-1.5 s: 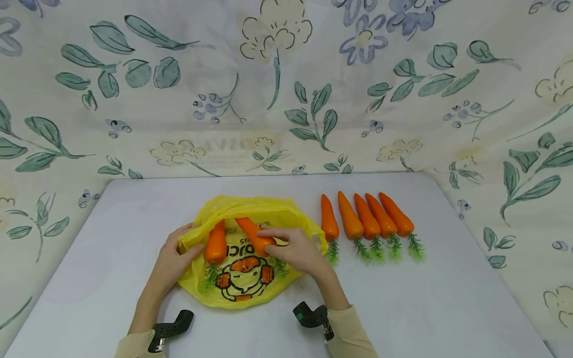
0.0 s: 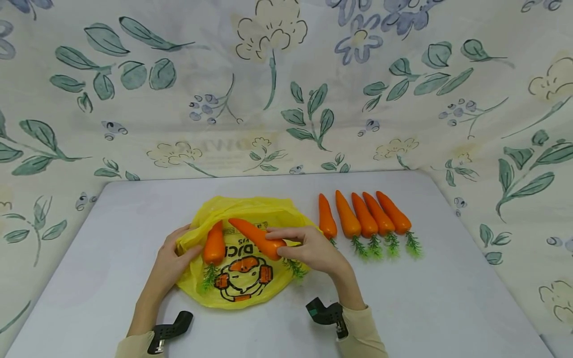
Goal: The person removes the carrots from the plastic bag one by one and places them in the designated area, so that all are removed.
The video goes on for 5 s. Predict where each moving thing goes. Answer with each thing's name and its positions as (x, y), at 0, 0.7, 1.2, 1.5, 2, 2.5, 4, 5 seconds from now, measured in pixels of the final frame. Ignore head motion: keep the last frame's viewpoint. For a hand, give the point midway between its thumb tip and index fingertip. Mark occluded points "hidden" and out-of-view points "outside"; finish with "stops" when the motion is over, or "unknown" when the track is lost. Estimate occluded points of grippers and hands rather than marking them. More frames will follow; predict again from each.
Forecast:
orange toy carrot with green leaves: (261, 240) (268, 232) (276, 223) (288, 216) (314, 209) (352, 200) (413, 216) (405, 212)
right hand: (257, 242) (268, 236) (278, 230) (290, 225) (311, 216) (348, 208) (408, 220) (402, 217)

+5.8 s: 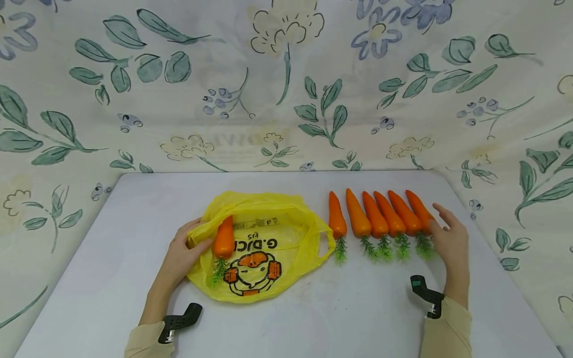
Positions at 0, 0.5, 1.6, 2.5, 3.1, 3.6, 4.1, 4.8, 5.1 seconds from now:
right hand: (417, 210) (408, 205) (377, 202) (338, 208) (308, 214) (254, 231) (240, 235) (203, 241) (202, 240)

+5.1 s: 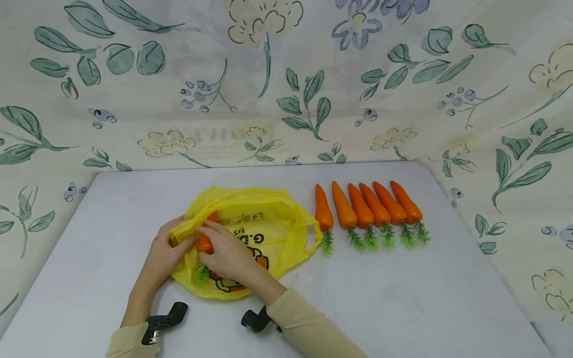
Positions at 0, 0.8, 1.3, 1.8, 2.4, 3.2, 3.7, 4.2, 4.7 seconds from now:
orange toy carrot with green leaves: (207, 234) (207, 233) (208, 234) (209, 237) (217, 236) (229, 234) (240, 231) (251, 226) (263, 226)
right hand: (185, 238) (189, 238) (190, 239) (192, 244) (201, 244) (217, 241) (226, 234) (237, 229) (251, 228)

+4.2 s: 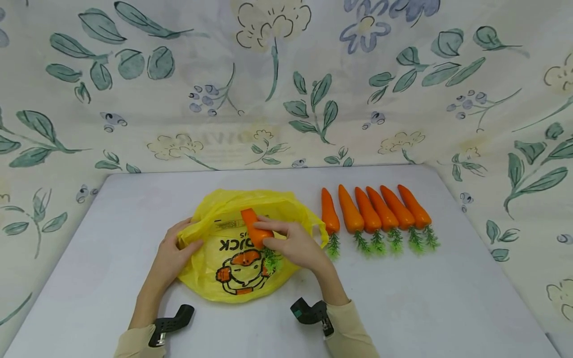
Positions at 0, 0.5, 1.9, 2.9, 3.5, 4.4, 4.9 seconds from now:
orange toy carrot with green leaves: (257, 230) (269, 230) (280, 231) (292, 221) (325, 209) (383, 201) (414, 197)
right hand: (243, 232) (258, 231) (275, 236) (290, 228) (325, 217) (377, 208) (407, 201)

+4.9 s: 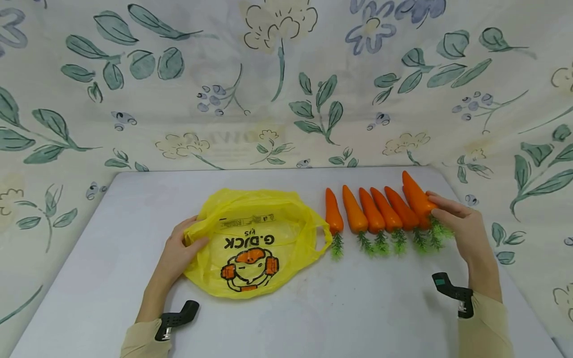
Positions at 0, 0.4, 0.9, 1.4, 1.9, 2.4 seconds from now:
orange toy carrot with green leaves: (418, 198) (438, 190) (442, 202) (436, 210) stops
right hand: (411, 202) (427, 195) (427, 208) stops

